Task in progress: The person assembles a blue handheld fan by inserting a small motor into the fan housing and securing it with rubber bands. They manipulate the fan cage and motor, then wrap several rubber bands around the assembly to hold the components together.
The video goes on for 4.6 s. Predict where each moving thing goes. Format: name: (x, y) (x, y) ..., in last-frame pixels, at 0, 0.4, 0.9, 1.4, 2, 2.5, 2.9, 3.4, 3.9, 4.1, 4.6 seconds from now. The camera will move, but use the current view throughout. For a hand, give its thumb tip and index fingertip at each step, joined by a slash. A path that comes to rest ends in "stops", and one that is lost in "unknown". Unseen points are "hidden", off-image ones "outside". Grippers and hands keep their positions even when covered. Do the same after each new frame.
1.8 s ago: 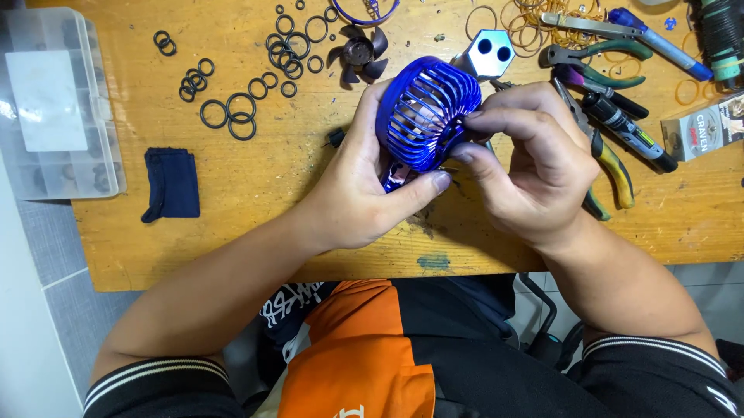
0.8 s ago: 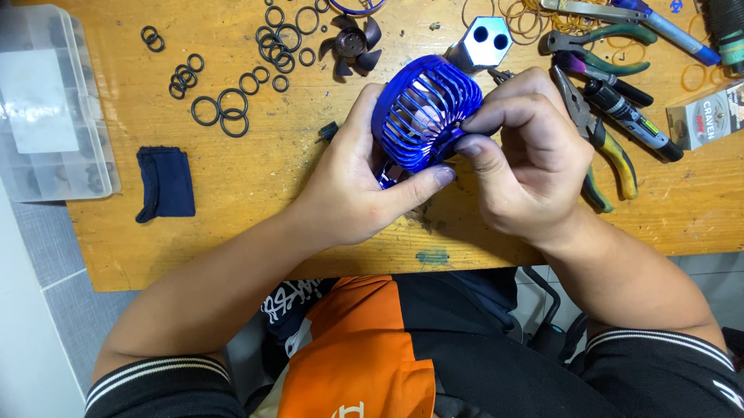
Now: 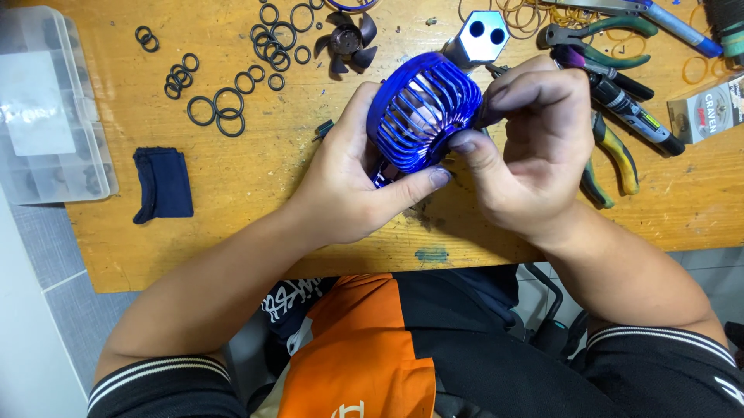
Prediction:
blue handheld fan housing: (422, 114) (422, 125) (425, 139) (427, 152) (418, 129) (420, 142) (415, 136) (436, 106) (447, 93) (448, 99) (463, 140)
left hand: (446, 176)/(417, 109) (436, 186)/(405, 119) (432, 198)/(404, 137) (435, 213)/(416, 131) (432, 189)/(394, 137) (426, 199)/(387, 132) (424, 191)/(394, 112) (420, 177)/(408, 43) (424, 172)/(406, 47) (419, 191)/(407, 58) (399, 147)/(408, 37)
right hand: (466, 138)/(508, 103) (463, 160)/(464, 58) (465, 171)/(463, 73) (464, 186)/(461, 86) (460, 168)/(456, 59) (456, 177)/(458, 78) (446, 179)/(456, 75) (467, 148)/(477, 45) (453, 155)/(501, 14) (433, 157)/(504, 26) (438, 197)/(523, 68)

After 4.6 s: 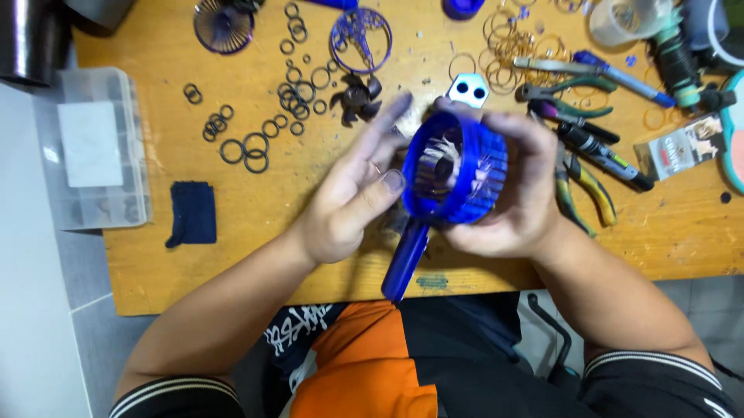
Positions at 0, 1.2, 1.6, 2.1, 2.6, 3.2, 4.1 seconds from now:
blue handheld fan housing: (451, 174) (414, 155) (427, 157) (430, 159) (411, 133) (395, 115) (380, 115)
left hand: (399, 178)/(406, 97) (409, 177)/(392, 137) (431, 203)/(428, 143) (438, 209)/(427, 140) (403, 166)/(401, 113) (389, 140)/(389, 105) (365, 127)/(359, 65)
right hand: (433, 223)/(492, 120) (438, 184)/(454, 163) (441, 167)/(443, 158) (448, 168)/(446, 159) (461, 162)/(485, 140) (486, 141)/(516, 128) (523, 116)/(543, 98)

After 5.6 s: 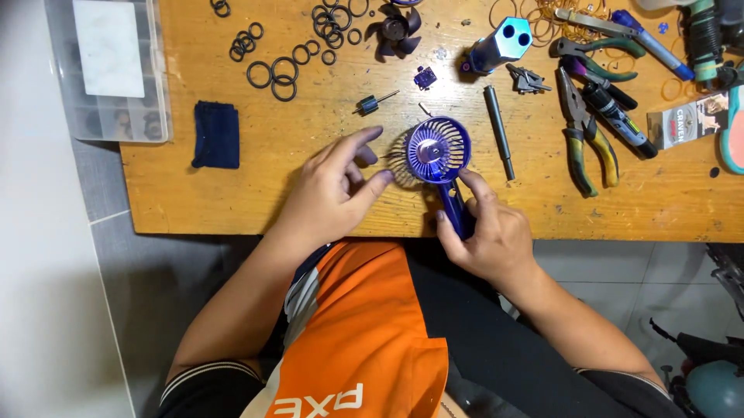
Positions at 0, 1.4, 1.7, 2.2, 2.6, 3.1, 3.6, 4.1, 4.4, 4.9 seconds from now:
blue handheld fan housing: (439, 157) (441, 130) stops
dark fan propeller: (395, 29) (395, 29) (395, 29) (395, 29) (394, 28) (417, 42) stops
left hand: (386, 178)/(378, 127) (390, 166)/(385, 157) (391, 164)/(385, 156) (381, 114)/(381, 94) (395, 67)/(391, 37) (357, 19)/outside (396, 32)/outside (389, 35)/outside (399, 14)/outside outside
right hand: (442, 218)/(466, 171) (466, 151)/(498, 116) (479, 137)/(505, 110) (480, 148)/(488, 142) (487, 146)/(491, 142) (488, 146)/(493, 144) (484, 148)/(488, 146) stops

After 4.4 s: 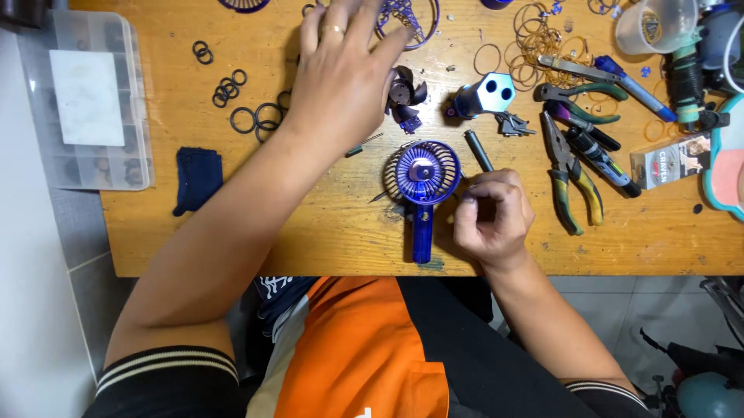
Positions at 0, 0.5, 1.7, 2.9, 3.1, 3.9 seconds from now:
left hand: (386, 65)/(406, 27) (370, 48)/(394, 39) (268, 148)/(255, 120) (416, 208)/(424, 173) (421, 209)/(435, 176) (403, 200)/(386, 166)
right hand: (472, 194)/(475, 193) (471, 192)/(474, 194) (479, 192)/(480, 194) (464, 191)/(469, 175) (447, 198)/(447, 186) (444, 173)/(451, 171)

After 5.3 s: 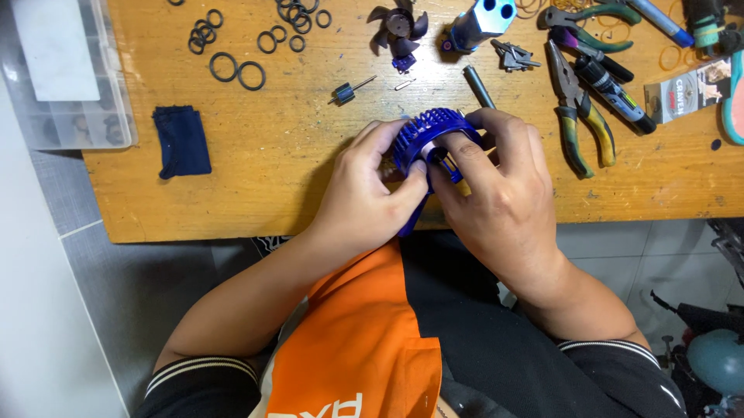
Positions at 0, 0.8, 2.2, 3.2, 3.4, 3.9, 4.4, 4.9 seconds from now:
blue handheld fan housing: (434, 147) (431, 151) (429, 157) (425, 163) (424, 164) (421, 166) (424, 169) (414, 174)
left hand: (418, 163)/(420, 125) (403, 167)/(407, 125) (405, 161)/(408, 115) (405, 167)/(404, 128) (404, 167)/(403, 128) (400, 170)/(403, 130) (404, 173)/(403, 135) (399, 182)/(401, 141)
right hand: (438, 153)/(447, 131) (429, 168)/(439, 113) (449, 146)/(447, 113) (443, 151)/(442, 123) (441, 149)/(439, 126) (434, 149)/(439, 128) (430, 155)/(427, 161) (422, 162)/(425, 161)

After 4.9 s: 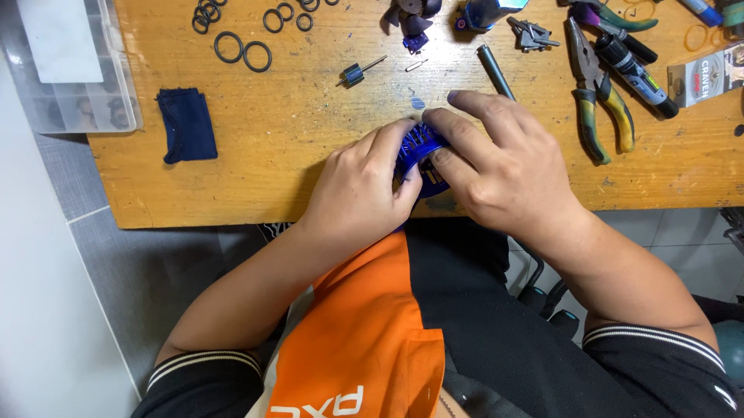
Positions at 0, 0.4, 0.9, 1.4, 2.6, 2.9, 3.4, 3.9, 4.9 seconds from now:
blue handheld fan housing: (425, 159) (424, 161) (423, 160) (423, 150) (433, 145) (431, 147) (435, 137) (436, 135) (446, 158)
left hand: (411, 167)/(414, 124) (407, 170)/(411, 126) (407, 166)/(410, 127) (406, 152)/(406, 122) (412, 158)/(422, 122) (410, 156)/(418, 125) (413, 143)/(419, 109) (407, 144)/(420, 111) (422, 161)/(432, 119)
right hand: (436, 145)/(439, 144) (438, 144)/(438, 144) (444, 148)/(439, 147) (427, 158)/(438, 133) (437, 150)/(443, 127) (437, 155)/(442, 133) (453, 143)/(448, 90) (453, 137)/(453, 95) (468, 147)/(456, 113)

